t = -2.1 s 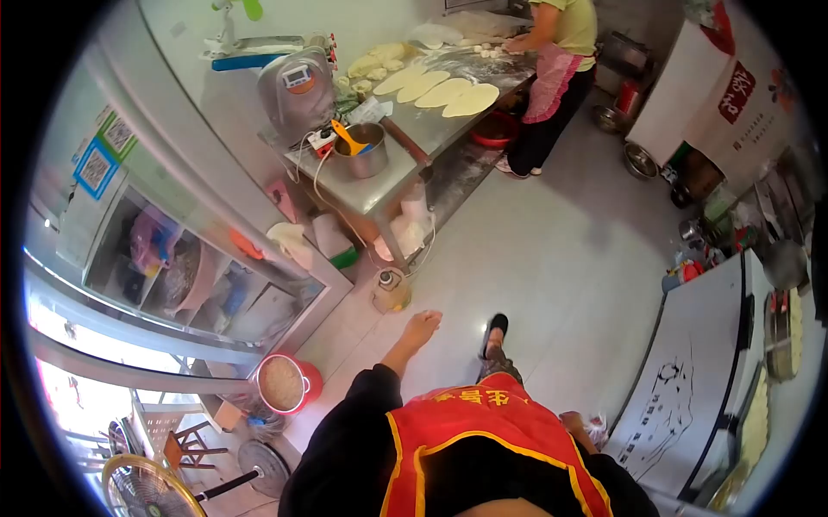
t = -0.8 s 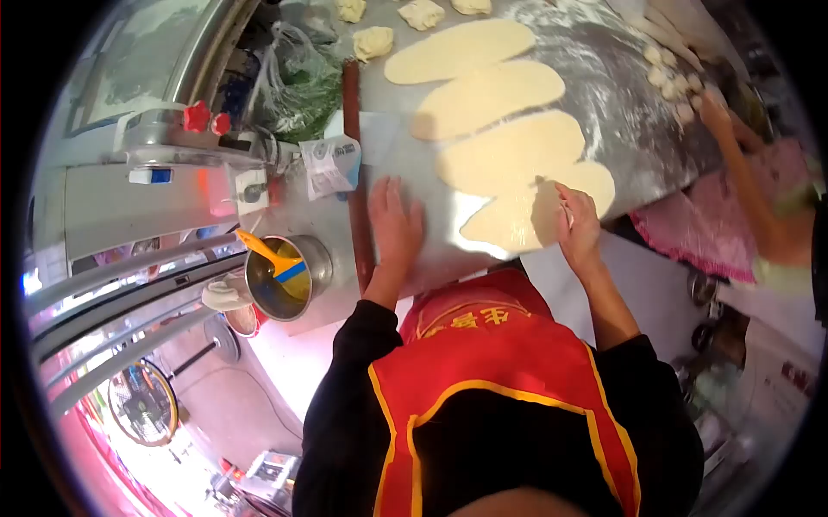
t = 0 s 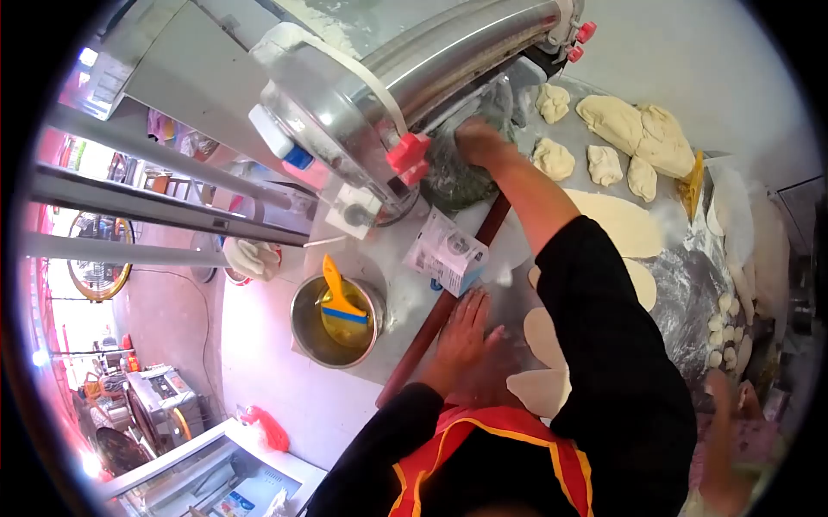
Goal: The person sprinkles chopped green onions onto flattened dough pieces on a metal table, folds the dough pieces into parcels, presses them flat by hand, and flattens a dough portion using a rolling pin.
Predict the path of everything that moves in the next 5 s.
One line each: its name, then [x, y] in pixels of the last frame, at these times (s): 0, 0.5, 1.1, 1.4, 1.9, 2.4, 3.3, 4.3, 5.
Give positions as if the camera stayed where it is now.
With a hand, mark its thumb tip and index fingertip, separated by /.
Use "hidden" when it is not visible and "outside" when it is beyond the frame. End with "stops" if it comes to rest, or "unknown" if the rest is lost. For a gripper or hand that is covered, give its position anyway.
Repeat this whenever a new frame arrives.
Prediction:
handful of chopped green onions: hidden hidden [554, 175] [588, 210] [588, 253] [608, 269] [592, 339] [578, 392] [585, 395]
right hand: [463, 143]/[460, 136] [453, 140]/[455, 141] [558, 179]/[558, 178] [588, 215]/[595, 208] [588, 256]/[590, 250] [620, 251]/[615, 247] [603, 327]/[598, 321] [593, 388]/[594, 377] [619, 389]/[616, 381]

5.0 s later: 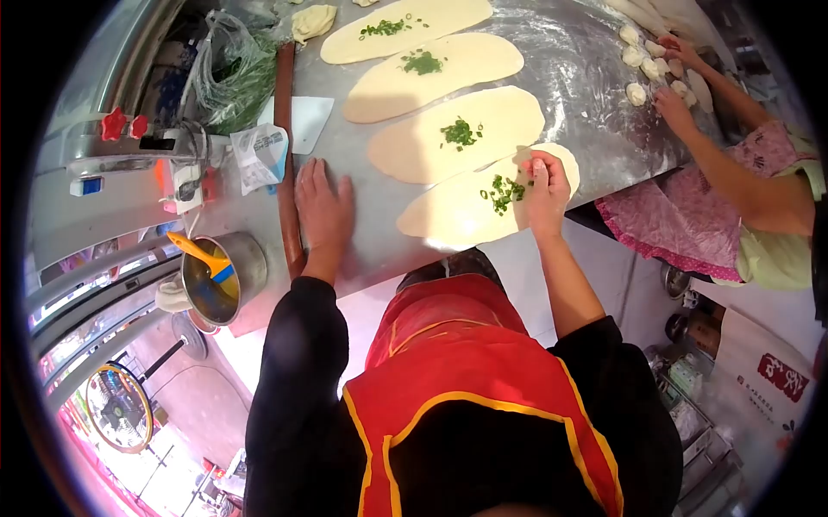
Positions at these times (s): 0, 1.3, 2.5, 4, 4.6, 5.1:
flattened dough piece: [489, 200] [489, 200] [496, 197] [525, 189] [531, 187] [536, 184]
left hand: [344, 181]/[319, 160] [351, 192]/[334, 174] [434, 225]/[427, 224] [471, 219]/[460, 210] [467, 201]/[481, 205] [517, 214]/[506, 184]
right hand: [540, 161]/[530, 155] [476, 226]/[499, 185] [500, 261]/[501, 221] [499, 238]/[497, 201] [483, 217]/[494, 194] [534, 184]/[529, 174]

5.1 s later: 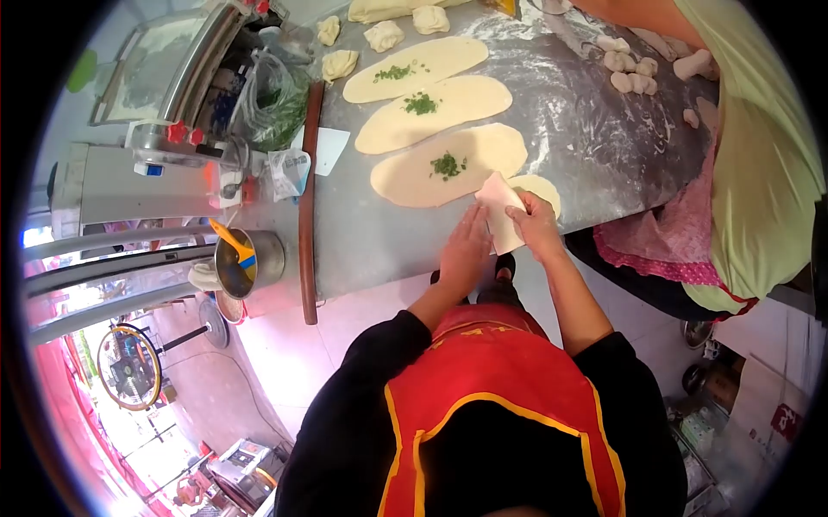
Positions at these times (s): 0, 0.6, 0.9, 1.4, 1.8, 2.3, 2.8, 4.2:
left hand: [488, 236]/[480, 209] [511, 234]/[511, 203] [522, 233]/[523, 203] [397, 203]/[383, 185] [475, 190]/[460, 161] [445, 211]/[429, 184] [391, 195]/[374, 174] [404, 173]/[396, 165]
right hand: [506, 209]/[505, 202] [550, 196]/[559, 187] [537, 198]/[542, 195] [498, 231]/[506, 188] [498, 230]/[507, 188] [482, 216]/[483, 175] [432, 199]/[422, 167] [468, 199]/[462, 168]

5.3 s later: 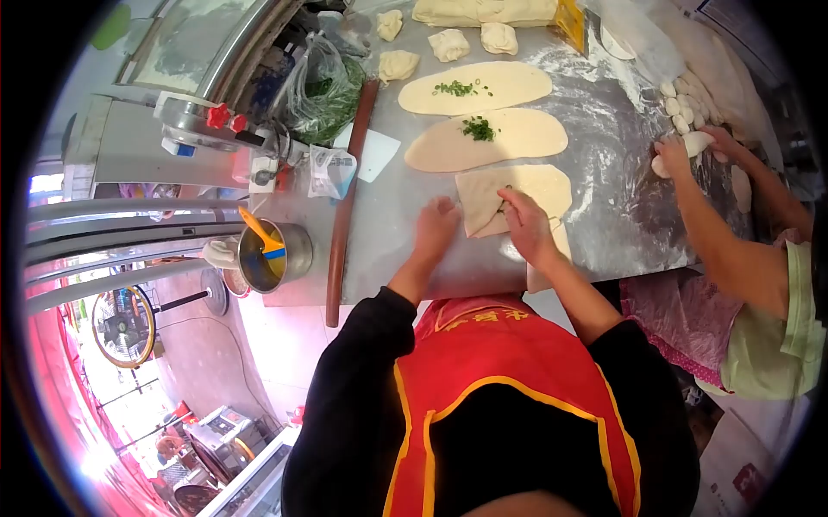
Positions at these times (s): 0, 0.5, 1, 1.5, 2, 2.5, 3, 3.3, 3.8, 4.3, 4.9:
flattened dough piece: [512, 199] [523, 195] [530, 192] [534, 194] [524, 191] stops
left hand: [455, 205]/[449, 199] [476, 178]/[492, 199] [512, 211]/[513, 182] [528, 212]/[527, 181] [501, 200]/[499, 173] [414, 174]/[402, 151] [418, 175]/[405, 151] [418, 175]/[411, 152] [418, 158]/[403, 154] [446, 141]/[434, 140] [458, 151]/[459, 131]
right hand: [506, 208]/[500, 189] [486, 200]/[491, 179] [527, 191]/[526, 176] [561, 189]/[570, 181] [532, 188]/[535, 184] [525, 172]/[530, 171] [436, 172]/[446, 137] [455, 172]/[461, 136] [446, 178]/[444, 142] [503, 161]/[509, 126] [465, 173]/[468, 137]

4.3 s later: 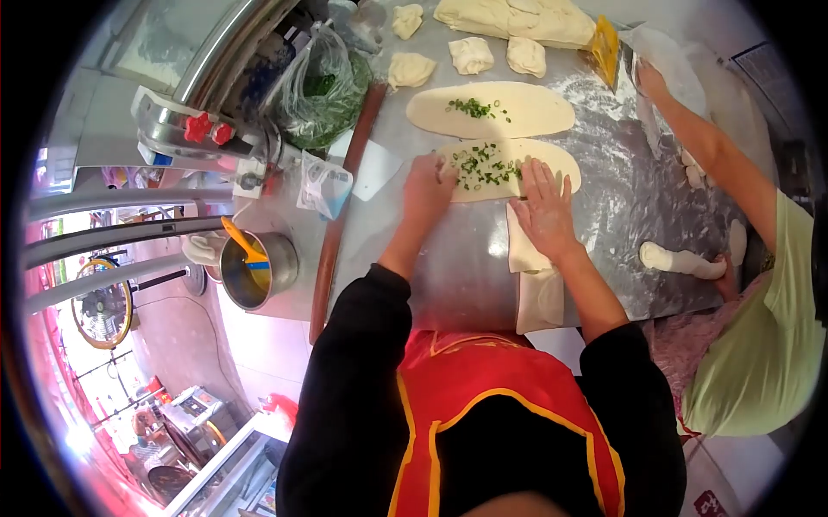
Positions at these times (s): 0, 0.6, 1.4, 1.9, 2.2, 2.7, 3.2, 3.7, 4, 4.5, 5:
flattened dough piece: [506, 171] [510, 170] [514, 168] [515, 168] [516, 167] [524, 166] [531, 168] [529, 167] [522, 163] stops
left hand: [455, 171]/[442, 167] [466, 182]/[470, 160] [487, 154]/[484, 155] [455, 168]/[449, 170] [473, 165]/[467, 171] [491, 172]/[487, 150] [514, 178]/[513, 151] [509, 181]/[525, 156] [466, 158]/[459, 146] [467, 128]/[462, 130] [430, 112]/[422, 98]
right hand: [513, 202]/[526, 165] [471, 207]/[479, 169] [516, 209]/[520, 182] [488, 193]/[488, 170] [481, 178]/[486, 160] [515, 169]/[516, 155] [560, 169]/[570, 158] [550, 162]/[553, 158] [520, 171]/[519, 161] [520, 173]/[519, 161] [469, 135]/[475, 108]

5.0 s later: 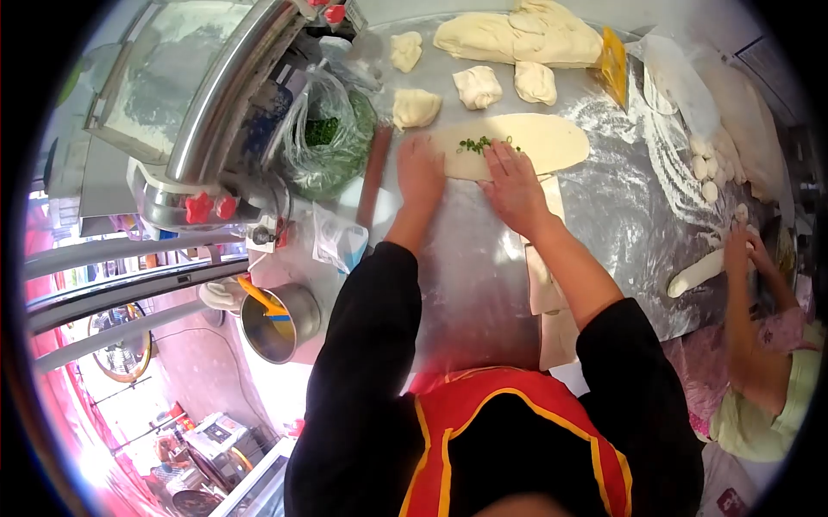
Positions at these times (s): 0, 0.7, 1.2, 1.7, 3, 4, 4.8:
flattened dough piece: [502, 146] [501, 148] [522, 146] [528, 144] [534, 142] [536, 145] [540, 145]
left hand: [441, 155]/[430, 140] [433, 151]/[417, 149] [486, 128]/[473, 141] [473, 153]/[480, 132] [515, 152]/[511, 130] [493, 173]/[489, 168] [517, 146]/[526, 135]
right hand: [483, 181]/[487, 150] [505, 172]/[516, 143] [498, 188]/[505, 159] [478, 175]/[489, 143] [533, 139]/[534, 128] [583, 156]/[578, 140] [587, 145]/[593, 136]

